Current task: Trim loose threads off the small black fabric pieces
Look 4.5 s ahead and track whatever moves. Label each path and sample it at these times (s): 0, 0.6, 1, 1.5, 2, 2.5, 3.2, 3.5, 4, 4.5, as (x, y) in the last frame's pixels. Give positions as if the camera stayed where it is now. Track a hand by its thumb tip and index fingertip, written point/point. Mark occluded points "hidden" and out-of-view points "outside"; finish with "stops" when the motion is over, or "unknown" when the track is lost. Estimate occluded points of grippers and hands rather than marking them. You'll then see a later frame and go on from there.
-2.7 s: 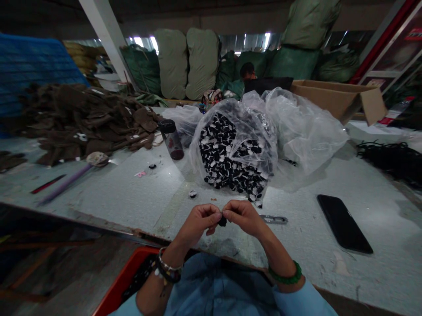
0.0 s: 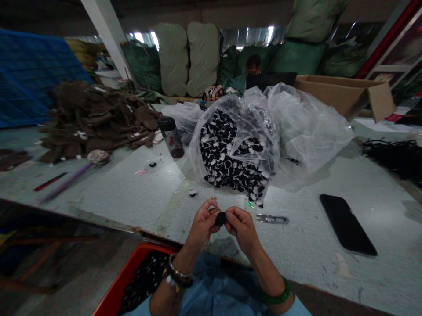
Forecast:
small black fabric piece: (221, 219) (219, 221) (222, 222) (222, 222) (222, 227) stops
small black fabric piece: (193, 193) (193, 193) (193, 193) (193, 193) (192, 191) (219, 205) (220, 214) (222, 217) (218, 217) (219, 211)
left hand: (220, 210)/(216, 206) (217, 214)/(213, 204) (219, 219)/(214, 207) (221, 219)/(218, 209) (198, 192)/(198, 191) (216, 205)/(218, 203) (218, 213)/(218, 211) (221, 223)/(220, 207) (216, 215)/(214, 200) (219, 215)/(213, 206)
right hand: (228, 213)/(226, 220) (225, 219)/(225, 225) (228, 222)/(229, 225) (228, 221)/(231, 226) (224, 216)/(222, 214) (227, 209)/(224, 210) (226, 216)/(221, 219) (226, 218)/(224, 225) (225, 215)/(223, 220) (225, 213)/(224, 218)

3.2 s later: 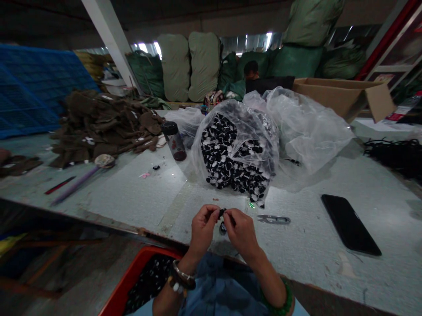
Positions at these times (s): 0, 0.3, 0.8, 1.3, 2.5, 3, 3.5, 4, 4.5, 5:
left hand: (219, 212)/(219, 211) (223, 222)/(222, 207) (217, 215)/(216, 200) (220, 214)/(215, 205) (216, 209)/(216, 203) (217, 211)/(219, 203) (215, 208)/(209, 200) (218, 209)/(211, 200) (216, 205)/(207, 197) (223, 211)/(217, 204)
right hand: (227, 216)/(222, 218) (228, 218)/(226, 224) (227, 214)/(224, 219) (226, 212)/(225, 218) (223, 212)/(222, 216) (224, 213)/(223, 217) (223, 212)/(221, 217) (227, 208)/(226, 213) (228, 209)/(230, 216) (230, 208)/(226, 210)

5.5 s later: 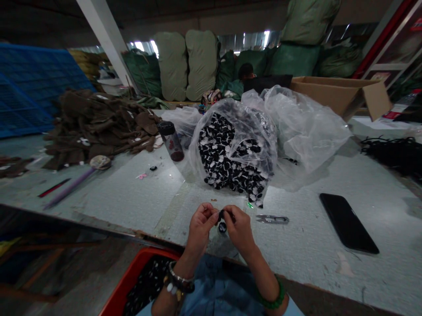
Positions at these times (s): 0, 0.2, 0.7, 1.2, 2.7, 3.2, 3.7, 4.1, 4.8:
small black fabric piece: (222, 214) (220, 217) (221, 220) (226, 215) (218, 218) (216, 221) stops
small black fabric piece: hidden hidden hidden hidden (253, 194) (254, 191) (247, 198) (243, 197) (226, 203)
left hand: (218, 213)/(212, 210) (217, 214)/(211, 207) (218, 214)/(213, 209) (218, 213)/(214, 203) (219, 215)/(217, 213) (210, 217)/(214, 207) (220, 217)/(222, 209) (228, 204)/(232, 199) (225, 209)/(223, 196)
right hand: (225, 213)/(222, 216) (224, 216)/(224, 220) (225, 217)/(225, 219) (230, 218)/(231, 219) (255, 191)/(256, 193) (258, 190)/(256, 193) (254, 195)/(252, 199) (248, 195)/(248, 196) (229, 209)/(227, 208)

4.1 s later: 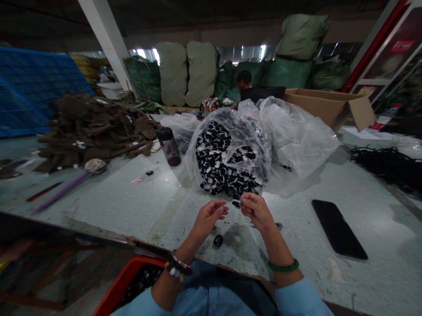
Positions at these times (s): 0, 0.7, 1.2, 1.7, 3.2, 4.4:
small black fabric piece: (237, 203) (220, 208) (220, 212) (218, 216) (217, 213) (217, 217)
left hand: (222, 209)/(226, 205) (219, 214)/(217, 201) (215, 217)/(218, 209) (217, 219)/(220, 214) (216, 214)/(214, 206) (216, 212)/(210, 202)
right hand: (241, 200)/(242, 201) (223, 214)/(221, 213) (223, 217)/(223, 216) (223, 218)/(220, 220) (223, 216)/(221, 220) (222, 214)/(222, 217)

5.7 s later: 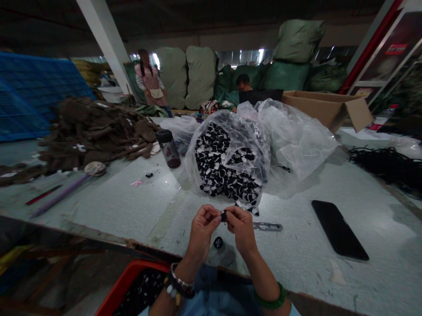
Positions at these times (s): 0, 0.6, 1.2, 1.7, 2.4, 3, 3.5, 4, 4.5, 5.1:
small black fabric piece: (223, 216) (221, 219) (222, 224) (224, 217) (221, 228) (216, 219) (214, 225) (214, 225) hidden hidden
small black fabric piece: hidden hidden hidden hidden hidden (239, 206) (230, 205) (222, 213) (222, 215) (219, 221)
right hand: (227, 213)/(224, 215) (228, 216)/(229, 223) (229, 221)/(230, 223) (229, 218)/(228, 218) (227, 226)/(229, 231) (240, 206)/(240, 205) (235, 205)/(235, 207) (230, 210)/(231, 213) (226, 217)/(222, 218) (226, 221)/(225, 222)

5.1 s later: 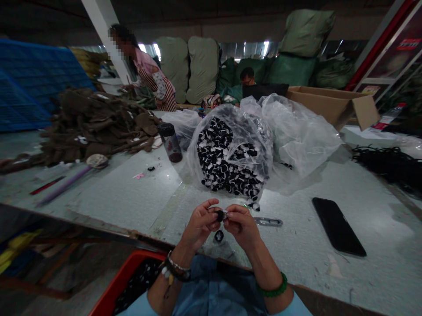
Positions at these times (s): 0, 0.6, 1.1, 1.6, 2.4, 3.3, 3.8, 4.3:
left hand: (218, 216)/(218, 203) (219, 214)/(218, 204) (221, 215)/(221, 204) (219, 210)/(219, 202) (219, 207)/(210, 199) (220, 210)/(214, 205) (222, 211)/(217, 206) (221, 211)/(216, 201)

